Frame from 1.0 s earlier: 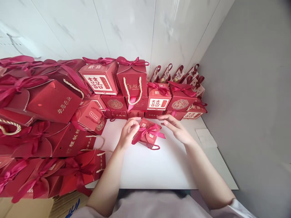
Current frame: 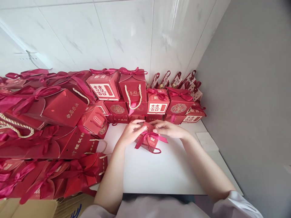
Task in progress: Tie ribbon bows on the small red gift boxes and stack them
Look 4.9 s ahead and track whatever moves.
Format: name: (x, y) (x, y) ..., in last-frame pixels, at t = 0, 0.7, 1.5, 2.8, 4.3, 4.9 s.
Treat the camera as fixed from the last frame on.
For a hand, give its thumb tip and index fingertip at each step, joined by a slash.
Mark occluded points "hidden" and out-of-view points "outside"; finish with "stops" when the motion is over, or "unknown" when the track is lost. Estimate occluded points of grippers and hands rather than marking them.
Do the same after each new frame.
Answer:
left hand: (146, 127)/(147, 132) (149, 134)/(141, 137) (148, 131)/(148, 131) (143, 124)/(142, 132) (147, 131)/(140, 137) (150, 138)/(151, 135)
right hand: (154, 131)/(159, 137) (153, 130)/(157, 136) (152, 127)/(157, 132) (153, 125)/(152, 128) (155, 132)/(160, 135) (153, 127)/(154, 135)

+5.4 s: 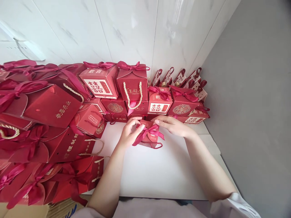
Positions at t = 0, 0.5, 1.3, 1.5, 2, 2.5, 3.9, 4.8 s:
left hand: (144, 126)/(141, 129) (138, 125)/(135, 126) (135, 140)/(137, 148) (135, 140)/(138, 148) (138, 126)/(137, 119) (147, 131)/(148, 132) (146, 133)/(146, 131) (148, 133)/(144, 135)
right hand: (156, 121)/(151, 125) (157, 121)/(153, 125) (153, 128)/(156, 134) (154, 127)/(156, 133) (153, 125)/(155, 132) (153, 128)/(157, 135) (154, 128)/(157, 137) (151, 131)/(158, 138)

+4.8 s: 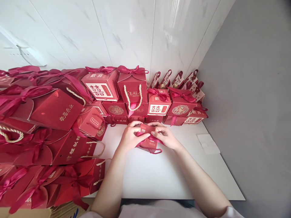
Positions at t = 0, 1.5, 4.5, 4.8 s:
left hand: (148, 134)/(144, 136) (147, 138)/(148, 132) (142, 128)/(140, 135) (142, 128)/(141, 135)
right hand: (152, 132)/(158, 139) (159, 120)/(153, 131) (141, 183)/(135, 174) (139, 165)/(133, 157)

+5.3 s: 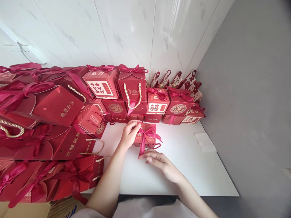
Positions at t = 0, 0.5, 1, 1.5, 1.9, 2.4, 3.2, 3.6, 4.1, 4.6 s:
small red gift box with ribbon bow: (145, 135) (144, 135) (144, 135) (151, 131) (148, 130) (147, 130) (148, 133) (152, 131) stops
left hand: (140, 124)/(140, 130) (139, 125)/(138, 131) (140, 127)/(141, 128) (141, 133)/(144, 118) (142, 127)/(142, 116) (140, 126)/(138, 115) (139, 125)/(144, 119) (140, 126)/(151, 120) (145, 127)/(149, 123) (145, 127)/(150, 124)
right hand: (148, 158)/(140, 157) (162, 131)/(160, 138) (156, 132)/(152, 122) (159, 132)/(158, 117) (160, 129)/(161, 118) (167, 138)/(167, 138) (159, 138)/(166, 120) (157, 133)/(167, 116) (151, 138)/(167, 117) (151, 138)/(166, 118)

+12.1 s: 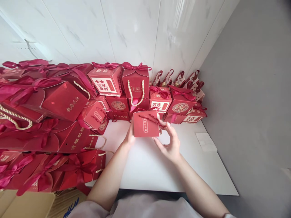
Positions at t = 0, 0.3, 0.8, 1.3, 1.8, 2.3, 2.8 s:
small red gift box with ribbon bow: (146, 124) (147, 125) (150, 127) (143, 128) (142, 128) (139, 128) (140, 129)
right hand: (154, 138)/(167, 124) (157, 141)/(166, 133) (163, 137)/(165, 121) (155, 143)/(157, 127) (155, 142)/(157, 127) (170, 127)/(163, 121) (167, 129)/(162, 126)

